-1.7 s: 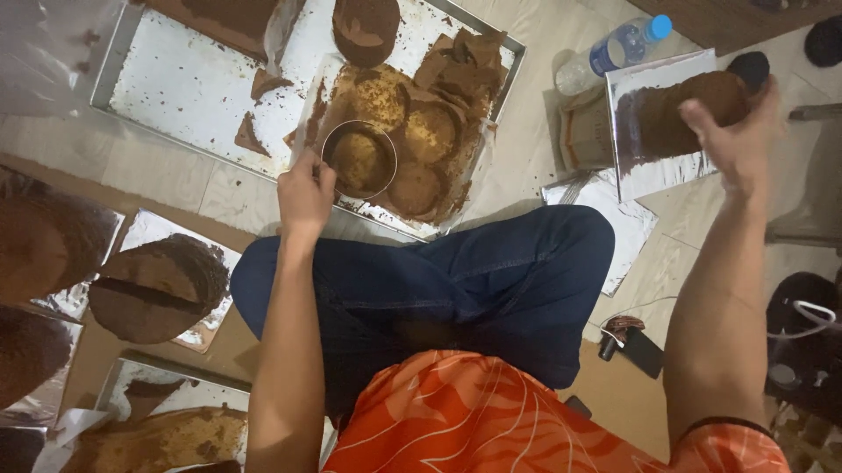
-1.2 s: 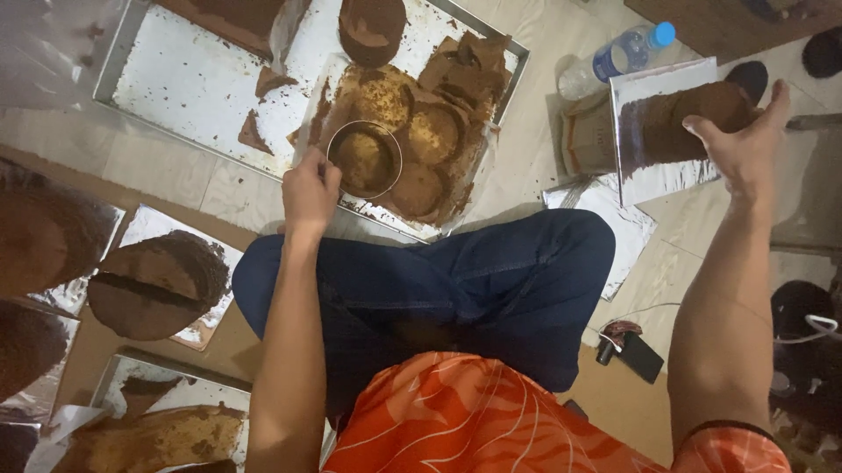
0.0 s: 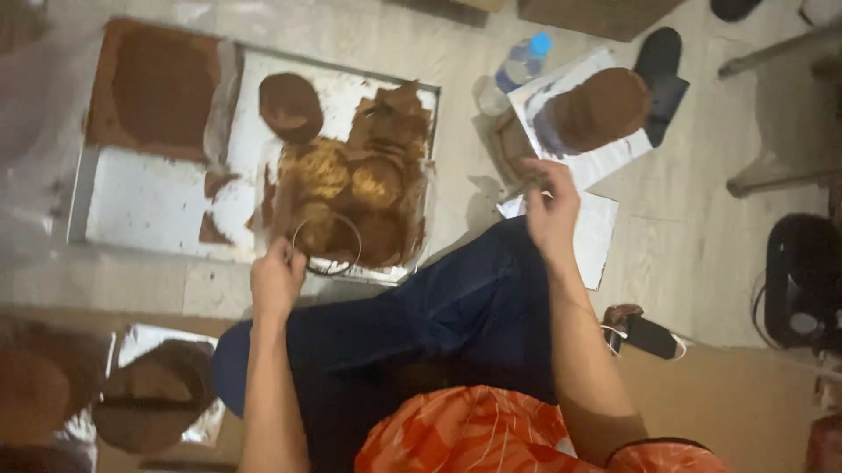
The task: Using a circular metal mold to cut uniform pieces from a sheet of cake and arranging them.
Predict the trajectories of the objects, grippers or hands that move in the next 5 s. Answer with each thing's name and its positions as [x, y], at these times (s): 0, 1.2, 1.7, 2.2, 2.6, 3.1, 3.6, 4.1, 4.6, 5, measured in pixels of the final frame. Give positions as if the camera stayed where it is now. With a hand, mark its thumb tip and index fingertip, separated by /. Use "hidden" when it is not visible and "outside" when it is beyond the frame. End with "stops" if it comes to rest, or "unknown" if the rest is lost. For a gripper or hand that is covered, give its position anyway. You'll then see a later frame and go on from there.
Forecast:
metal ring mold: [326, 243] [321, 251] [307, 241] [300, 244] [319, 234] [327, 244] stops
cake stack on foil board: [587, 116] [666, 94] outside outside outside hidden hidden hidden hidden hidden
square foil cake board: [588, 236] [588, 236] [588, 236] [588, 236] [588, 236] [588, 236] [588, 236] [551, 222] [563, 217] [571, 216]
left hand: [296, 256]/[291, 261] [293, 266]/[288, 271] [279, 255]/[275, 255] [271, 258]/[267, 257] [290, 250]/[287, 249] [297, 257]/[293, 255] [292, 259]/[288, 262] stops
right hand: [533, 184]/[526, 161] [652, 164]/[655, 152] outside outside outside [621, 152]/[610, 150] [574, 237]/[586, 241] [566, 237]/[583, 247] [590, 253]/[605, 266] [612, 255]/[627, 262]

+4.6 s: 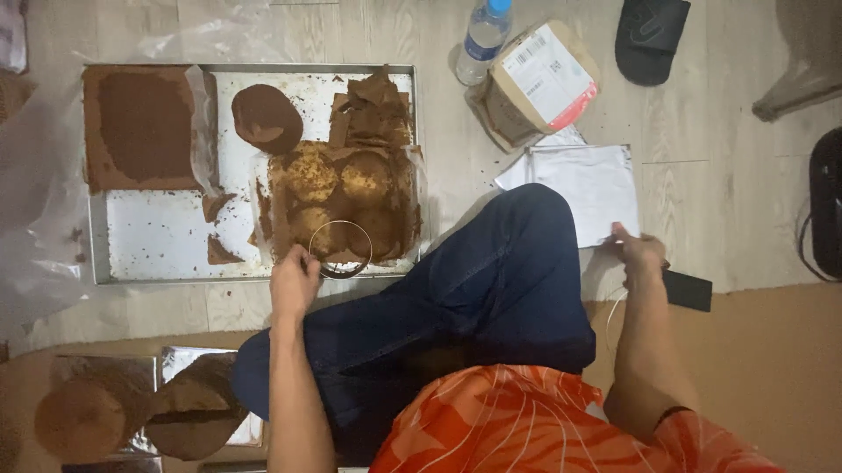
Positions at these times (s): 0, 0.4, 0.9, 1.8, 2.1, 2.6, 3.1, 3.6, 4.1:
metal ring mold: [341, 248] [342, 248] [341, 246] [344, 245] [346, 245] [347, 242] [348, 243] [346, 244] [314, 228]
square foil cake board: [588, 191] [597, 188] [598, 180] [585, 180] [586, 180] [568, 184] [556, 178] [691, 157] [558, 95]
left hand: [311, 262]/[309, 265] [313, 260]/[310, 263] [312, 259]/[309, 263] [317, 257]/[312, 261] [319, 257]/[315, 261] [316, 254]/[314, 256] [317, 258]/[314, 258] [316, 258]/[314, 259] [290, 254]/[290, 252]
right hand: [620, 225]/[637, 237] [644, 225]/[661, 231] [659, 217]/[664, 224] [615, 225]/[625, 227] [606, 229]/[621, 230] [607, 224]/[619, 231] [594, 231]/[616, 211] [744, 198]/[766, 192] [646, 130]/[671, 124]

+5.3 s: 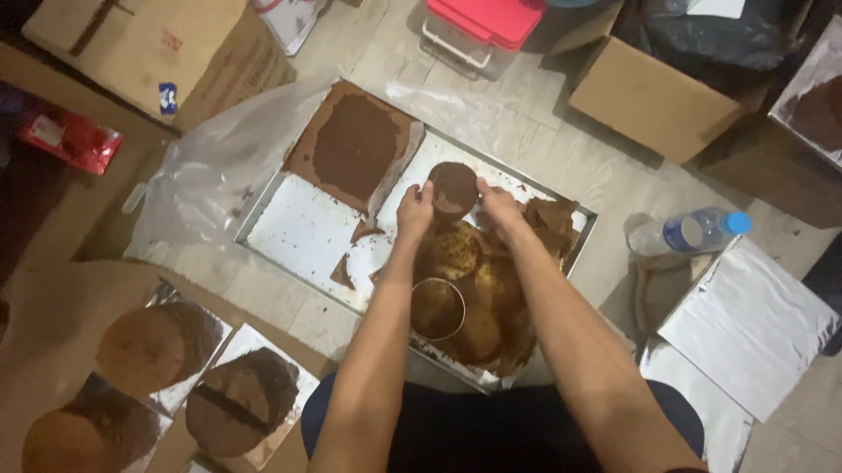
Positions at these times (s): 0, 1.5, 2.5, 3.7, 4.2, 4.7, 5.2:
metal ring mold: [435, 309] [435, 309] [444, 316] [580, 301] [572, 296] [573, 299] [567, 304]
stack of round cake layers: [453, 191] [786, 338] [761, 318] stops
left hand: [429, 181]/[418, 188] [782, 298]/[749, 301] [426, 344]/[419, 331] [393, 328]/[389, 318] [397, 341]/[393, 326] [404, 343]/[391, 329] [408, 347]/[389, 324]
right hand: [482, 178]/[491, 191] outside/[832, 363] [587, 374]/[584, 338] [589, 339]/[586, 325] [581, 332]/[577, 325] [583, 337]/[578, 326] [581, 340]/[575, 331]

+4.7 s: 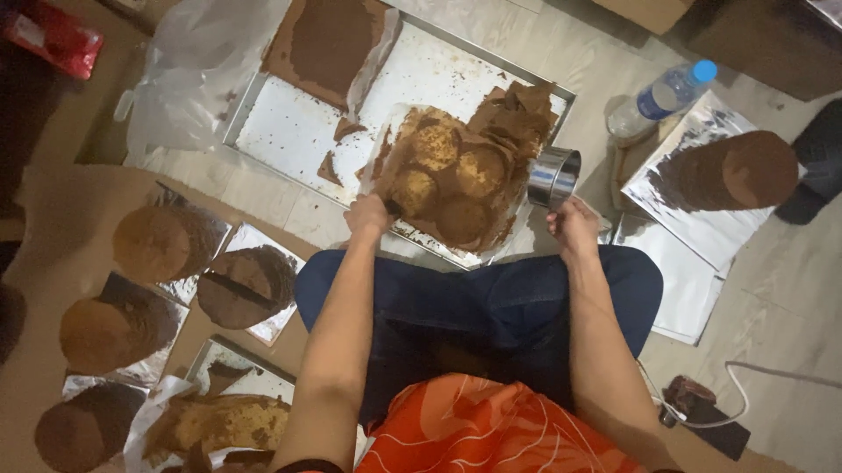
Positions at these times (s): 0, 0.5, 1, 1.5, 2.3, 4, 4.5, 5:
metal ring mold: [554, 177] [550, 181] [530, 177] [406, 166] [349, 165] stops
small cake piece: hidden hidden [376, 189] [332, 214] [352, 196] [350, 200] [404, 163] hidden
left hand: [387, 219]/[375, 207] [391, 223]/[373, 203] [376, 208]/[366, 196] [337, 222]/[329, 202] [345, 204]/[348, 199] [364, 208]/[364, 194] [419, 170]/[416, 154] [391, 135]/[384, 121]
right hand: [559, 207]/[555, 199] [556, 210]/[552, 203] [551, 203]/[549, 189] [429, 176]/[437, 160] [390, 173]/[386, 164] unknown

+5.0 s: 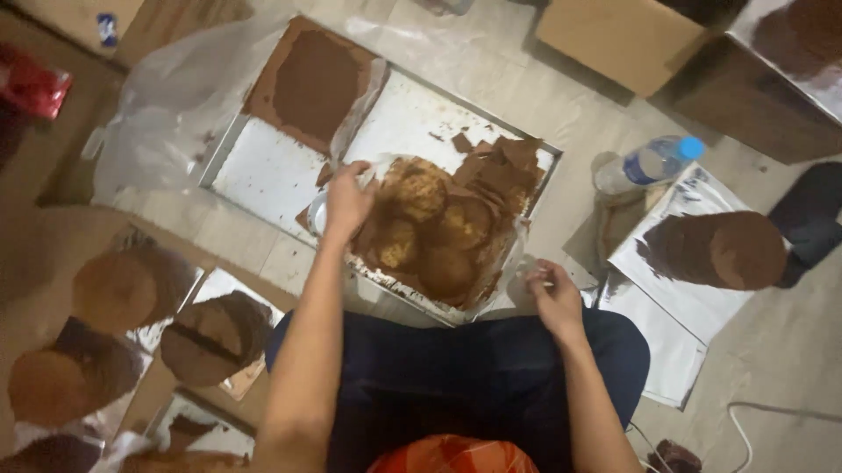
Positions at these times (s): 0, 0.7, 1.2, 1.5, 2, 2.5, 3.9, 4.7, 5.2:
metal ring mold: [325, 215] [344, 222] [330, 213] [330, 213] [330, 213] [330, 213] [330, 213] [330, 213] [344, 214]
cut-out cake sheet on parchment: [434, 231] [448, 231] [448, 238] [447, 237] [445, 242] [467, 208] [472, 189] stops
left hand: [378, 185]/[370, 170] [320, 222]/[316, 216] [383, 205]/[380, 193] [391, 208]/[381, 194] [418, 203]/[408, 205] [444, 184]/[437, 189] [346, 220]/[347, 213] [315, 224]/[307, 210] [318, 223]/[313, 211]
right hand: [529, 284]/[537, 265] [518, 272]/[518, 274] [513, 264]/[518, 270] [515, 264]/[520, 266] [482, 263]/[486, 249] [502, 202]/[494, 186] [411, 288]/[404, 272] [424, 222]/[420, 203] [427, 245]/[429, 232]

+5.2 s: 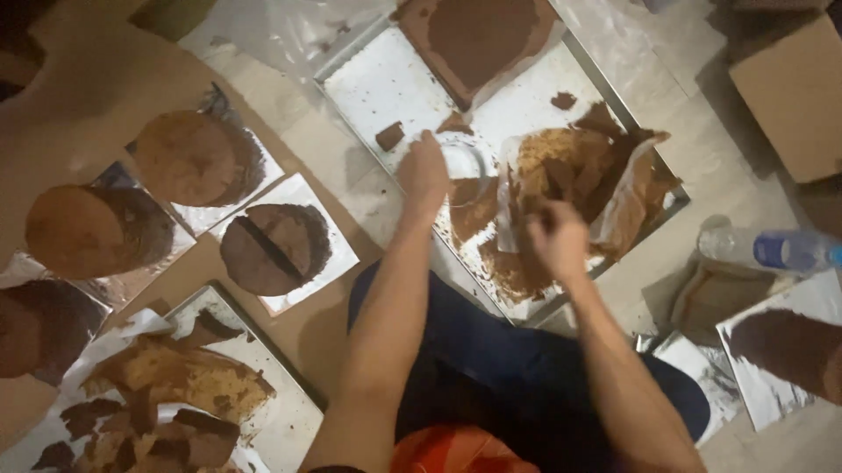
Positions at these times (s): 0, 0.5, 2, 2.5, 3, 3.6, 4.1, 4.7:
metal ring mold: [457, 159] [450, 71] [433, 52] [433, 44] [417, 44] [399, 96] [406, 120] [407, 113]
square cake sheet on parchment: [476, 33] [476, 33] [476, 33] [467, 21] [459, 19] [428, 77] stops
pointed cake scrap: [455, 124] hidden [475, 131] hidden hidden hidden hidden hidden
left hand: [429, 158]/[426, 143] [417, 99]/[401, 69] [400, 79]/[390, 46] [399, 68]/[387, 42] [384, 68]/[371, 42] [363, 103]/[358, 78] [373, 122]/[374, 103] [367, 120]/[372, 111]
right hand: [531, 227]/[538, 215] [443, 151]/[448, 155] [478, 134]/[475, 115] [499, 77]/[508, 101] [484, 104]/[476, 114] [458, 157]/[452, 176] [443, 128]/[450, 118] [430, 112]/[427, 110]

